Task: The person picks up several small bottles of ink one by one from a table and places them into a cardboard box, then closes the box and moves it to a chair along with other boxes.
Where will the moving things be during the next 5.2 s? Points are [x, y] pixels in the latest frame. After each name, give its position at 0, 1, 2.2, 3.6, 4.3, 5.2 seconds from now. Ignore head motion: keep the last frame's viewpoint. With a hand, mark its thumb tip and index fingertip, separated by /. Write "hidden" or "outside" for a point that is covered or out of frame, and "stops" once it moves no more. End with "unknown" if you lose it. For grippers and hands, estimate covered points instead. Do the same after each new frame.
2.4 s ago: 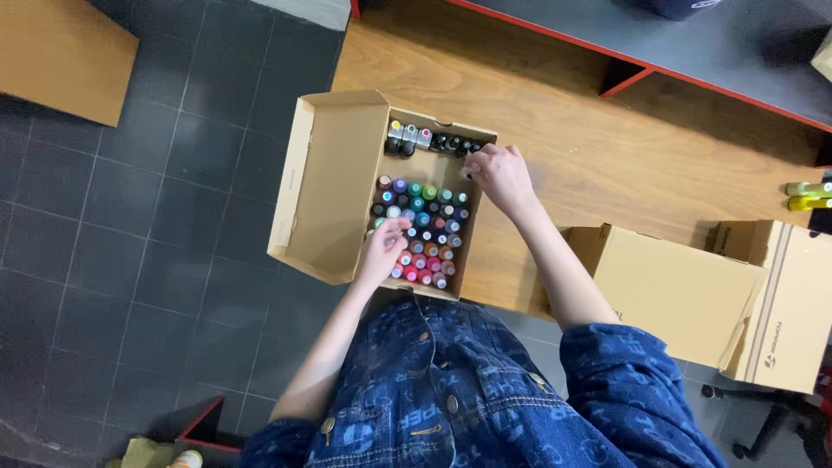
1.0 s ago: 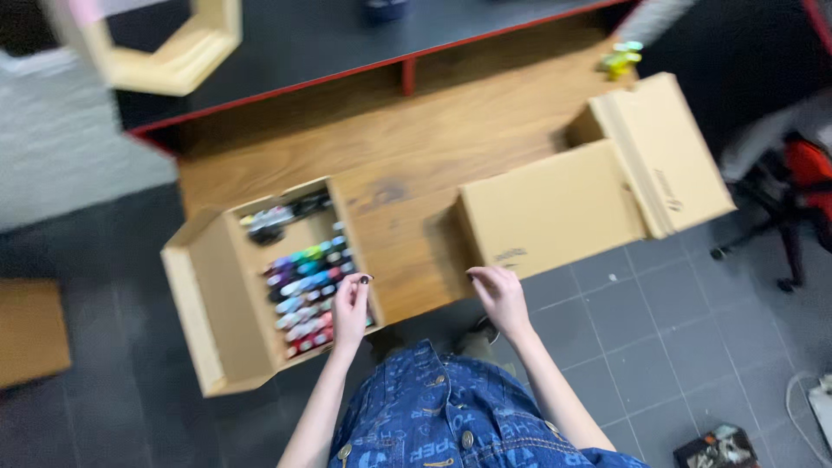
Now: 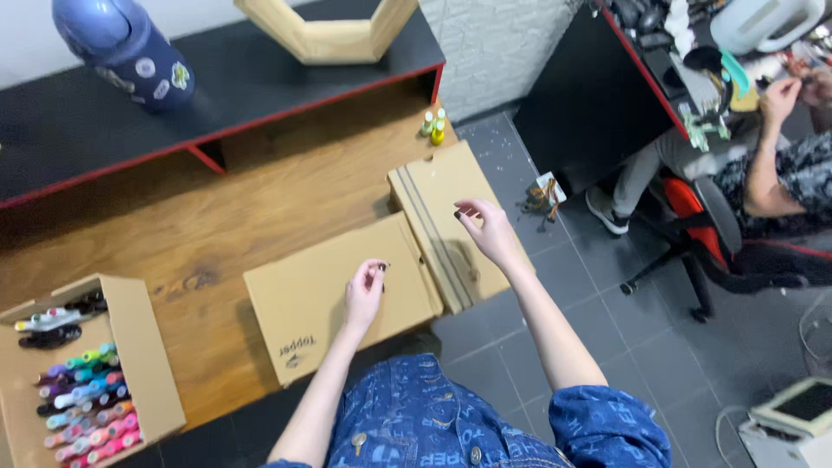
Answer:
yellow bottle: [438, 133] [436, 138] [407, 192] [391, 319] outside outside
pale green bottle: [439, 117] [439, 117] [436, 122] [401, 297] outside outside
pale green bottle: [426, 125] [426, 125] [426, 125] [417, 294] outside [44, 360]
left hand: [381, 270]/[384, 267] [409, 205]/[410, 196] [419, 187]/[418, 179] [418, 314]/[404, 292] outside outside
right hand: [459, 215]/[457, 205] [443, 132]/[440, 128] [431, 125]/[424, 105] [403, 299]/[387, 294] outside [52, 347]/[27, 342]

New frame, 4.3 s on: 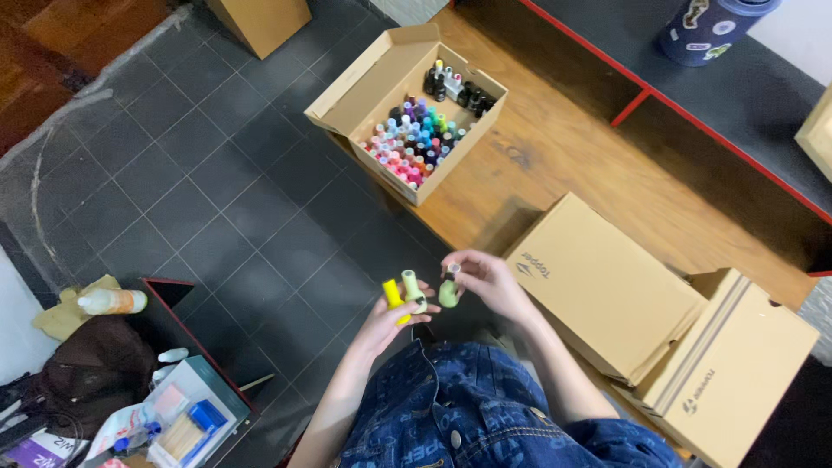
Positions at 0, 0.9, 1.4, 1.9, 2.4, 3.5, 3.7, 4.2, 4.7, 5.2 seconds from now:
yellow bottle: [397, 302] [311, 153] [333, 85] [378, 101] [383, 84] [402, 78] [434, 63] [437, 105] [436, 92] [436, 92]
pale green bottle: [413, 290] [322, 140] [345, 77] [386, 84] [448, 76] [445, 96] stops
pale green bottle: [449, 286] [456, 100] [456, 127] [458, 115] stops
left hand: [422, 306]/[425, 285] [325, 148]/[336, 133] [353, 74]/[357, 81] [386, 106]/[391, 108] [391, 81]/[394, 89] [401, 98]/[412, 80] [390, 74]/[400, 60] [367, 63]/[371, 61] [349, 69]/[354, 55] [336, 85]/[330, 81]
right hand: [450, 277]/[442, 262] [462, 95]/[462, 79] [460, 124]/[459, 115] [392, 60]/[388, 56] [447, 81]/[449, 73] [406, 60]/[411, 55] [434, 66]/[438, 54] [440, 107]/[442, 103] [436, 96]/[445, 77] [434, 125]/[452, 103]

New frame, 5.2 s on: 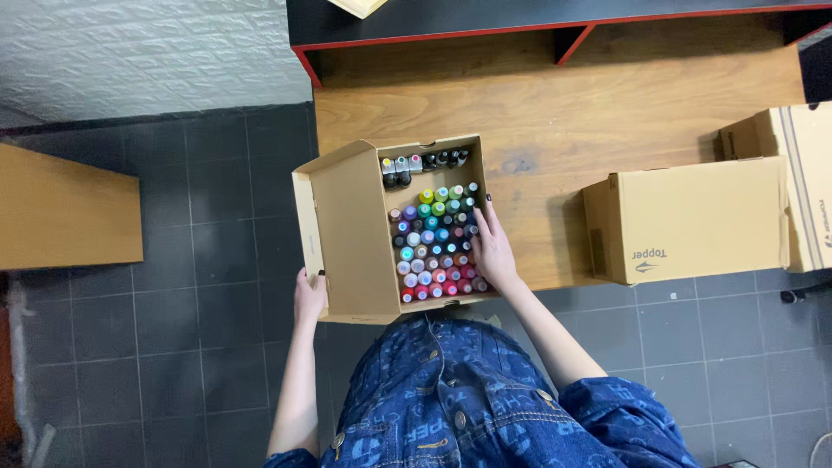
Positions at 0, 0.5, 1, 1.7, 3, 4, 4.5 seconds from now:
cardboard shoebox with blue logo: [435, 225] [434, 227] [452, 233] [438, 225] [446, 232] [481, 288] [499, 308]
left hand: [321, 270]/[303, 268] [281, 288]/[273, 276] [479, 286]/[442, 216] [498, 271]/[483, 228] [443, 169]/[421, 154] [458, 233]/[445, 231] [476, 251]/[464, 262]
right hand: [474, 236]/[474, 207] [475, 237]/[472, 211] [496, 240]/[495, 209] [484, 248]/[482, 220] [466, 301]/[498, 307] [537, 333]/[548, 320] [561, 342]/[562, 328]

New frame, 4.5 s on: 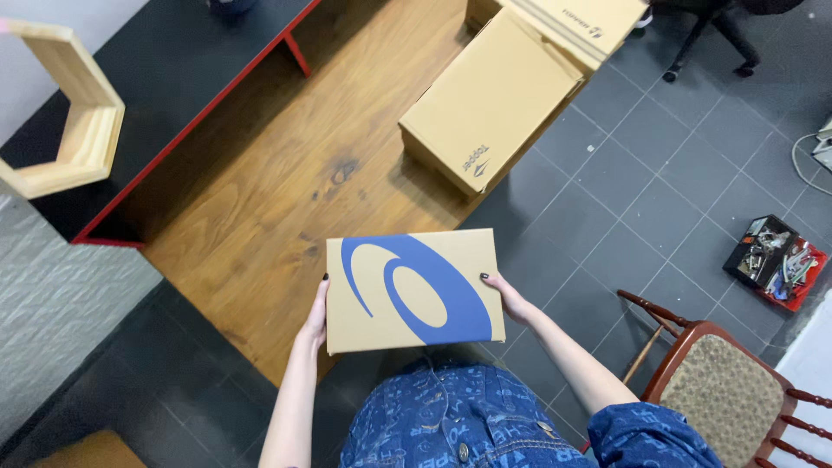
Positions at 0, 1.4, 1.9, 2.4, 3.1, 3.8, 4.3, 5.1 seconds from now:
cardboard shoebox with blue logo: [413, 290] [753, 83] [786, 75] [805, 73] outside outside [801, 85] [804, 80]
left hand: [332, 271]/[349, 282] [589, 130]/[571, 140] [621, 120]/[599, 126] [622, 134]/[601, 137] [637, 134]/[609, 137] [622, 147]/[611, 133] [564, 167]/[604, 176] [559, 207]/[563, 203]
right hand: [478, 275]/[479, 260] [685, 186]/[669, 193] [683, 204]/[661, 213] [668, 214]/[641, 224] [665, 203]/[637, 218] [646, 209]/[652, 239] [577, 215]/[601, 198] [620, 239]/[622, 232]

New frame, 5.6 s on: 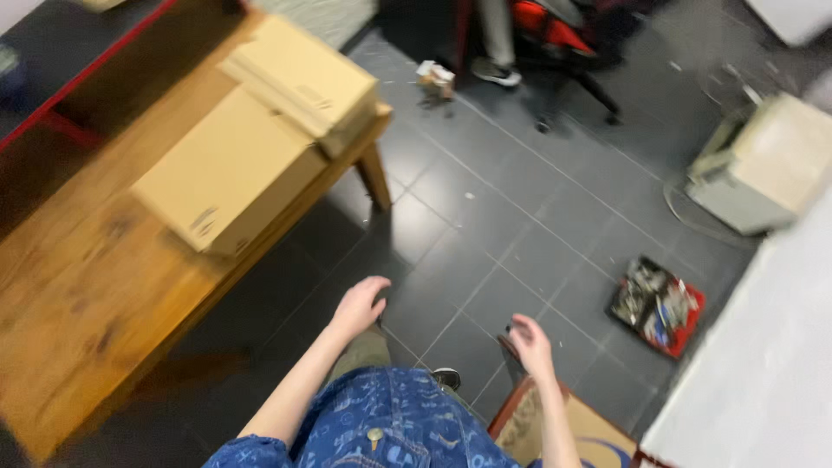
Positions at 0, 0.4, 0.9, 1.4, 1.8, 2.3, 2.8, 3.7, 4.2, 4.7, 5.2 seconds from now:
plain Topper shoebox: [227, 169] [227, 169] [255, 115] [241, 120] [230, 120] [228, 144] [223, 151] [419, 243] [509, 316] [514, 378] [494, 383]
left hand: [382, 301]/[390, 282] [222, 208]/[207, 174] [210, 198]/[181, 138] [171, 171]/[142, 115] [195, 137]/[181, 112] [187, 155]/[186, 143] [190, 162]/[194, 146] [379, 228]/[374, 208] [483, 280]/[491, 258] [512, 339]/[530, 321] [495, 337]/[528, 327]
right hand: [513, 331]/[514, 316] [409, 273]/[420, 253] [388, 177]/[425, 193] [357, 211]/[377, 233] [317, 160]/[382, 159] [307, 198]/[363, 192] [277, 194]/[353, 189] [446, 286]/[491, 292] [500, 369]/[530, 398] [486, 410]/[483, 454] [465, 402]/[448, 441]

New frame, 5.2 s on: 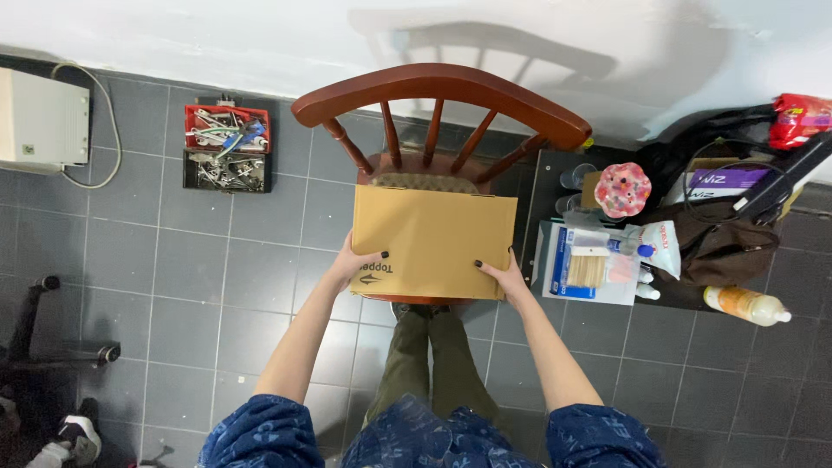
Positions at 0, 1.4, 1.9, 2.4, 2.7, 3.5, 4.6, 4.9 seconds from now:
plain Topper shoebox: [433, 243] [706, 234] stops
left hand: [391, 262]/[361, 225] [393, 293]/[382, 287] [407, 399]/[389, 398] outside outside outside outside outside
right hand: [466, 261]/[505, 243] [423, 265]/[404, 256] [411, 315]/[388, 315] outside/[236, 454] outside [238, 456]/[173, 422] [241, 434]/[220, 365] [265, 403]/[249, 326]

